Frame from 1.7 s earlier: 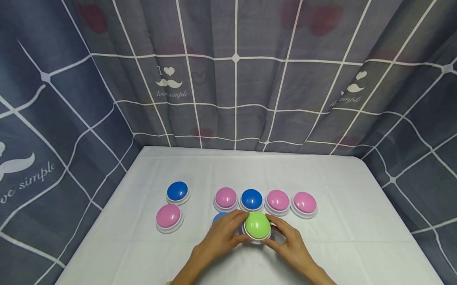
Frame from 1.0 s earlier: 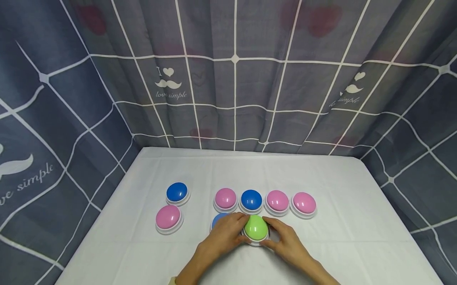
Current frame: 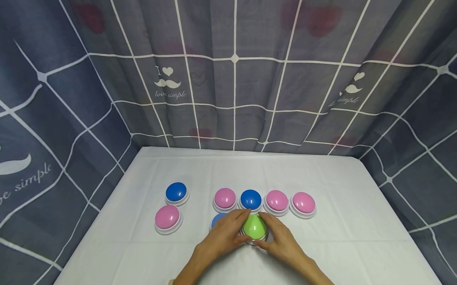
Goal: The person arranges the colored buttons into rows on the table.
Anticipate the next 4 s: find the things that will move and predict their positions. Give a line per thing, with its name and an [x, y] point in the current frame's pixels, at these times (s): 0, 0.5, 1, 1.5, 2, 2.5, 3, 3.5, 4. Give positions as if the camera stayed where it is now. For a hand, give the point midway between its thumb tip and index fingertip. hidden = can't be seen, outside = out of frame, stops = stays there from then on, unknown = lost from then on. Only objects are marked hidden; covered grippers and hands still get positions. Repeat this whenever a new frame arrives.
pink button with white base: [168, 219] [168, 219] [168, 219] [168, 219] [168, 219] [172, 217] [193, 207] [227, 205] [260, 212]
left hand: [250, 228] [215, 218] [161, 220] [158, 229] [159, 225] [162, 225] [183, 214] [220, 212] [253, 218]
right hand: [255, 231] [217, 223] [177, 228] [173, 228] [172, 225] [173, 222] [194, 212] [232, 211] [266, 219]

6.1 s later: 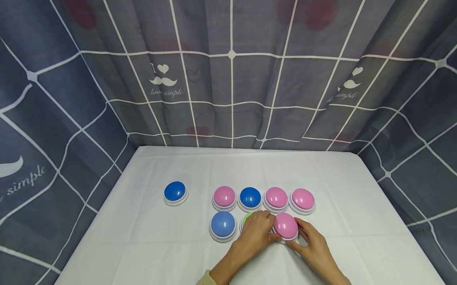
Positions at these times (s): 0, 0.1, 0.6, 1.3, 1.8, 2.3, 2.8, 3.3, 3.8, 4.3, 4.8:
left hand: [276, 235] [277, 234] [276, 234] [276, 234] [251, 214] [210, 201] [173, 197] [165, 203] [166, 203] [166, 200] [169, 200]
right hand: [290, 234] [290, 234] [290, 234] [289, 226] [256, 207] [221, 190] [198, 189] [187, 196] [185, 198] [183, 202] [182, 196]

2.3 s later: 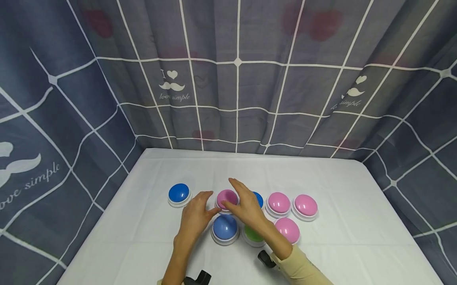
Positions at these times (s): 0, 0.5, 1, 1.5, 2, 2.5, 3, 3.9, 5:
dark blue button with white base: [179, 194] [179, 194] [179, 194] [179, 194] [180, 194] [182, 194] [185, 184] [204, 177] [255, 192]
left hand: [214, 203] [177, 198] [169, 204] [171, 204] [171, 201] [174, 200] [177, 191] [195, 184] [248, 199]
right hand: [224, 192] [202, 191] [191, 197] [189, 199] [187, 203] [186, 197] [190, 186] [209, 180] [261, 199]

